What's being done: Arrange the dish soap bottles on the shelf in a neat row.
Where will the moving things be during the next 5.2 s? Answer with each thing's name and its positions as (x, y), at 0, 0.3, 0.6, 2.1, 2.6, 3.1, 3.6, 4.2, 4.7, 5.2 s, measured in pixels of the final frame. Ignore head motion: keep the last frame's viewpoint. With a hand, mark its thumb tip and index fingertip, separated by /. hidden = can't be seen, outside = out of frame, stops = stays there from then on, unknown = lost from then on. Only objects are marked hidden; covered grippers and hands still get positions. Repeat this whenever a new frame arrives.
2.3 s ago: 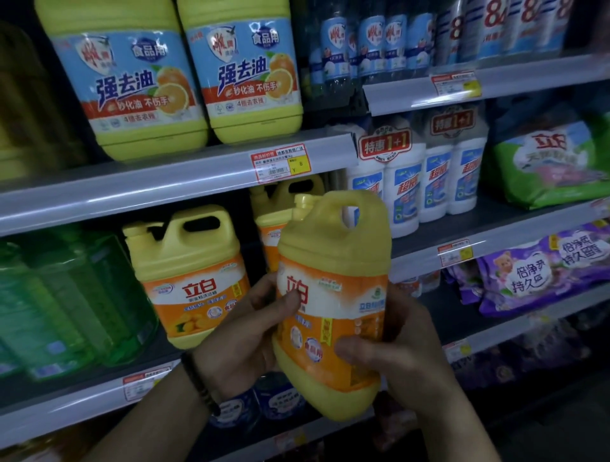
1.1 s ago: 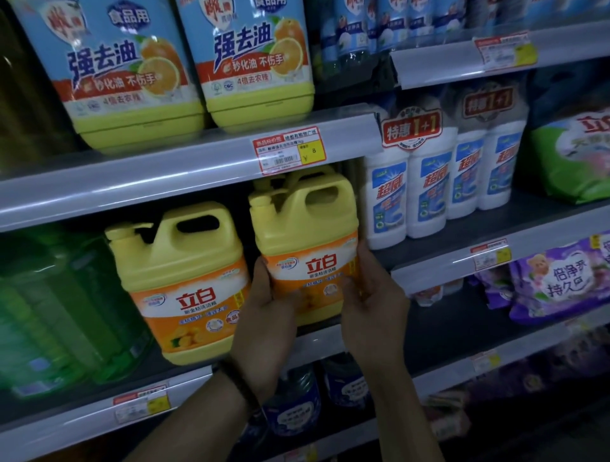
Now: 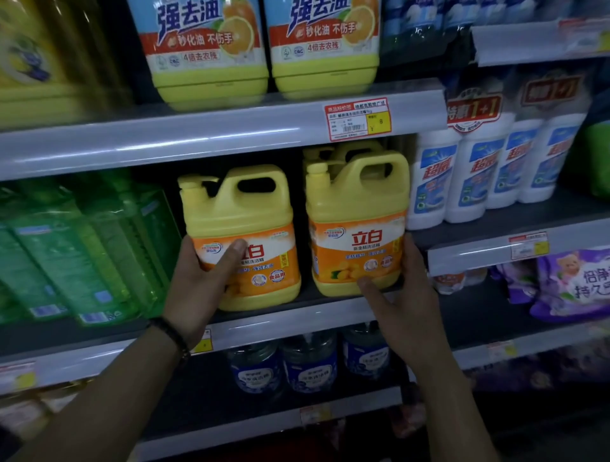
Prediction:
yellow dish soap jug with orange label: (243, 240) (257, 238) (257, 238) (5, 301) stops
left hand: (242, 246)/(226, 228) (241, 247)/(237, 227) (239, 247)/(235, 228) outside outside outside outside outside outside outside
right hand: (362, 275)/(400, 230) (356, 281)/(407, 230) (368, 285)/(407, 233) outside outside outside outside outside outside outside

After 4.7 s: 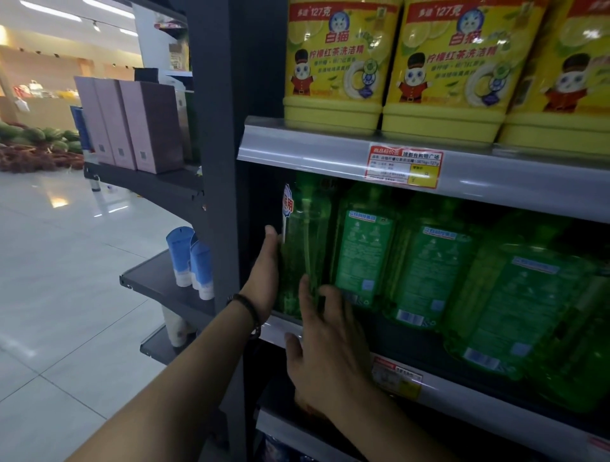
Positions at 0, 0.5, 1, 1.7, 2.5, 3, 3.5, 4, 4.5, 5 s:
green dish soap pump bottle: (305, 246) (308, 246) (315, 238) (362, 237) stops
green dish soap pump bottle: (363, 250) (363, 250) (363, 250) (363, 250) (370, 240) (371, 244) (344, 305) (321, 291) (326, 293) (346, 275)
left hand: (271, 225)/(310, 241) (298, 270)/(280, 236) (303, 249)/(284, 228) (335, 287)/(344, 247) (378, 267)/(389, 211) (374, 278)/(391, 207) (371, 332)/(326, 291) (367, 299)/(288, 271) (326, 321)/(292, 280) (331, 301)/(330, 242)
right hand: (285, 325)/(309, 265) (308, 312)/(318, 259) (306, 315)/(320, 253) (366, 309)/(393, 265) (358, 310)/(370, 275) (365, 302)/(398, 252) (364, 334)/(372, 270) (332, 323)/(359, 283) (367, 322)/(382, 265) (349, 323)/(371, 270)

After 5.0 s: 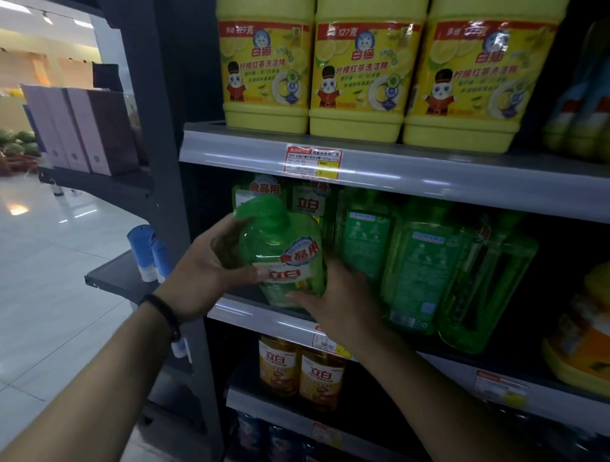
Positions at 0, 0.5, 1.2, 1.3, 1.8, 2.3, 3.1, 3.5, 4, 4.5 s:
green dish soap pump bottle: (283, 257) (285, 251) (274, 249) (275, 245) (298, 250) (307, 238) (313, 234) stops
left hand: (266, 278)/(266, 229) (264, 246)/(259, 205) (254, 250)/(245, 219) (256, 245)/(249, 219) (284, 254)/(271, 216) (292, 267)/(275, 245) (341, 291)/(335, 273) (347, 282)/(330, 263) (349, 289)/(332, 260) (367, 301)/(340, 263)
right hand: (286, 297)/(307, 252) (281, 265)/(304, 253) (281, 253)/(295, 239) (281, 249)/(298, 238) (302, 269)/(326, 258) (317, 283)/(324, 252) (355, 295)/(380, 262) (359, 282)/(401, 257) (362, 308)/(393, 263) (378, 305)/(397, 263)

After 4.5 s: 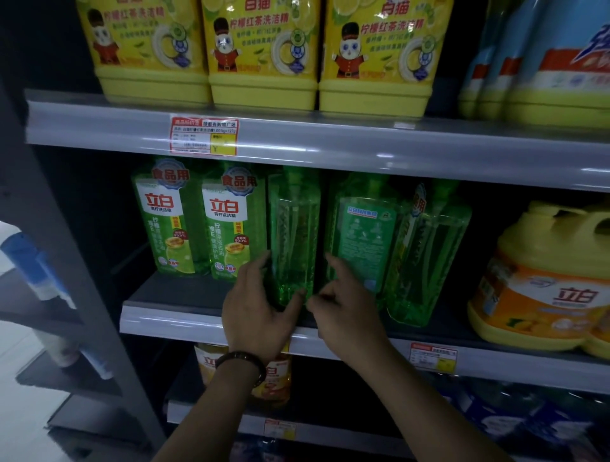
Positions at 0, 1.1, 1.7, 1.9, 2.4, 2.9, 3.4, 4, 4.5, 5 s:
green dish soap pump bottle: (362, 240) (362, 240) (362, 240) (362, 240) (358, 251) (356, 254) (350, 253) (336, 256) (326, 255) (254, 252)
left hand: (301, 290)/(270, 252) (274, 280)/(264, 267) (275, 273)/(269, 268) (280, 274)/(268, 265) (356, 308)/(332, 249) (360, 270)/(328, 224) (349, 273)/(328, 240) (356, 283)/(334, 260) (333, 266)/(310, 248) (239, 263)/(222, 246)
right hand: (311, 293)/(328, 246) (297, 304)/(306, 243) (293, 302)/(301, 252) (337, 301)/(335, 263) (388, 304)/(399, 265) (370, 317)/(393, 267) (359, 311)/(392, 263) (355, 346)/(359, 284) (366, 281)/(378, 251) (273, 271)/(281, 251)

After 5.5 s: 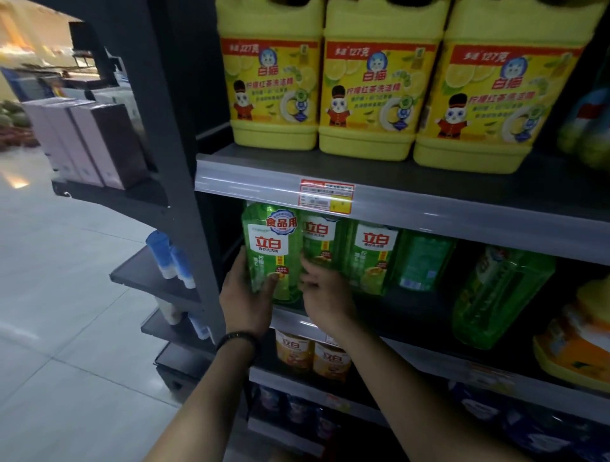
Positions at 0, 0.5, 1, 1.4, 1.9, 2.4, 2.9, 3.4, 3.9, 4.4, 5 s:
green dish soap pump bottle: (274, 252) (255, 249) stops
green dish soap pump bottle: (500, 297) (500, 297) (500, 297) (503, 291) (498, 296) (478, 292) (453, 292) (413, 285) (342, 269) (309, 261) (308, 262)
left hand: (277, 276)/(248, 244) (252, 280)/(232, 249) (266, 291)/(252, 263) (398, 322)/(413, 302) (457, 323)/(471, 283) (438, 321)/(448, 309) (445, 311)/(430, 276) (400, 320)/(386, 278) (337, 307)/(314, 262) (297, 284)/(282, 264) (368, 314)/(365, 294)
right hand: (304, 284)/(301, 253) (285, 287)/(284, 251) (313, 293)/(314, 263) (473, 326)/(490, 305) (483, 333)/(519, 291) (457, 323)/(491, 296) (453, 323)/(479, 307) (420, 336)/(431, 300) (341, 327)/(352, 284) (309, 324)/(319, 277) (425, 288)/(443, 273)

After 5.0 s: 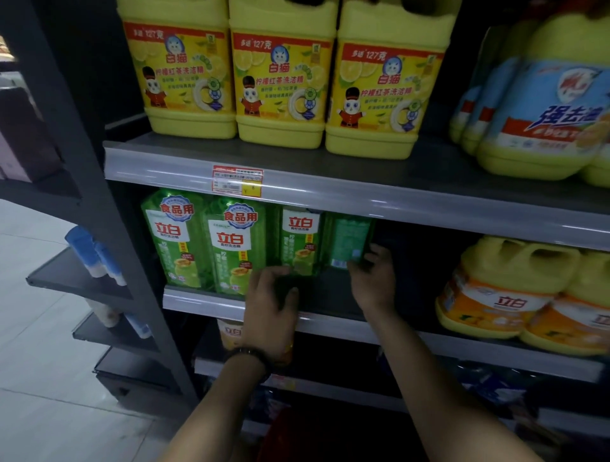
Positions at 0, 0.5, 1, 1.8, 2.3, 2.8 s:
green dish soap pump bottle: (348, 241) (349, 243) (348, 245) (344, 256) (329, 260) (296, 256)
left hand: (292, 291)/(289, 273) (328, 299)/(328, 280) (328, 302)/(330, 285) (361, 279)/(334, 254) (317, 275)/(300, 255) (279, 285)/(267, 271)
right hand: (348, 266)/(363, 251) (342, 264)/(356, 246) (339, 267)/(361, 251) (326, 324)/(336, 290) (333, 285)/(342, 267) (298, 286)/(316, 269)

